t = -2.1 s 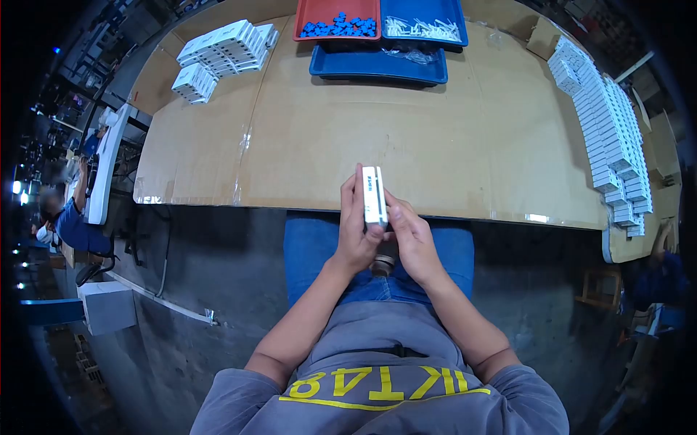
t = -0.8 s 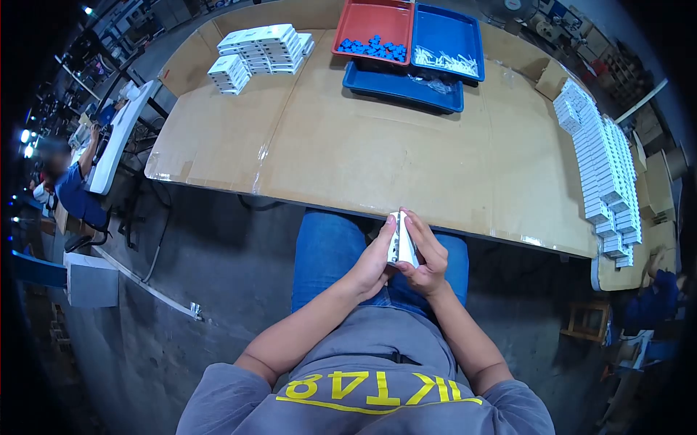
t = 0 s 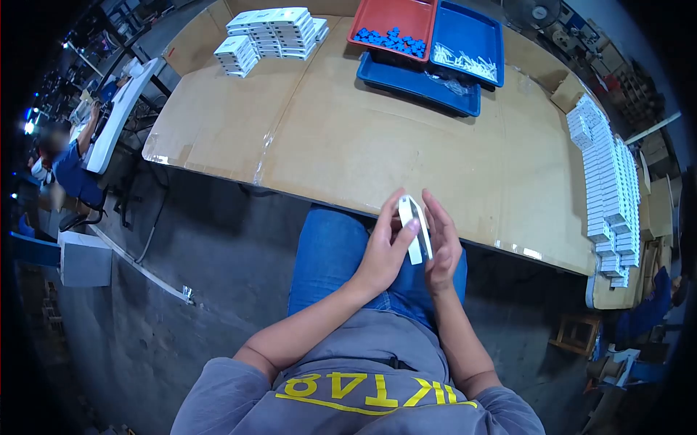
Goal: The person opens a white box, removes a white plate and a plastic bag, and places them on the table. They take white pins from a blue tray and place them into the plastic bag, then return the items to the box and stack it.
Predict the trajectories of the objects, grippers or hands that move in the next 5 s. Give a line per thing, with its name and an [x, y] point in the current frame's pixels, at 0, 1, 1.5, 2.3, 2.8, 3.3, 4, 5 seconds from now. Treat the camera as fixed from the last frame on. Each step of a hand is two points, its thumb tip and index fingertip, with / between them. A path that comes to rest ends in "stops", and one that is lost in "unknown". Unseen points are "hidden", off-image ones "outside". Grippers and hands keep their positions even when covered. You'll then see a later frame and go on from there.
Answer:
white square box base with molded interior: [411, 231] [396, 221] [393, 215] [399, 233] [400, 221] [382, 168] [386, 135] [387, 136]
flat white square cover plate: [423, 228] [408, 215] [407, 206] [412, 235] [453, 204] [429, 191] [427, 153] [428, 155]
left hand: [413, 220]/[407, 195] [397, 223]/[404, 185] [402, 227]/[399, 175] [398, 200]/[422, 214] [383, 193]/[416, 206] [364, 181]/[369, 162] [400, 167]/[394, 146] [398, 165]/[388, 141]
right hand: [444, 239]/[431, 197] [409, 219]/[408, 197] [415, 212]/[407, 194] [396, 257]/[413, 204] [469, 207]/[464, 173] [422, 209]/[431, 200] [437, 143]/[436, 140] [459, 80]/[460, 82]

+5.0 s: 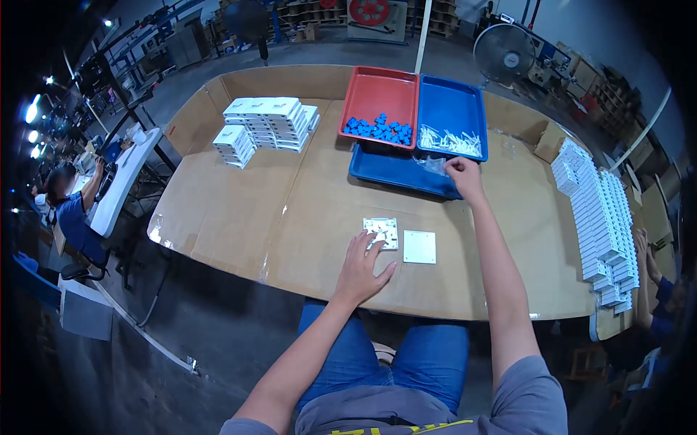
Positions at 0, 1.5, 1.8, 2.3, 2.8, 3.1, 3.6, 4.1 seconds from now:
small clear plastic bag: [436, 166] [408, 299] [409, 304] [407, 308] [405, 309] [409, 306] [406, 320] [405, 324]
left hand: [392, 264]/[382, 242] [399, 287]/[400, 289] [402, 292]/[403, 292] [417, 323]/[416, 297] [415, 319]/[414, 295] [410, 303]/[415, 299] [406, 303]/[418, 313] [410, 306]/[420, 318]
right hand: [445, 166]/[446, 167] [421, 296]/[418, 292] [418, 302]/[415, 303] [416, 304]/[413, 307] [417, 303]/[413, 307] [433, 298]/[423, 298] [431, 299]/[416, 315] [417, 306]/[400, 307]

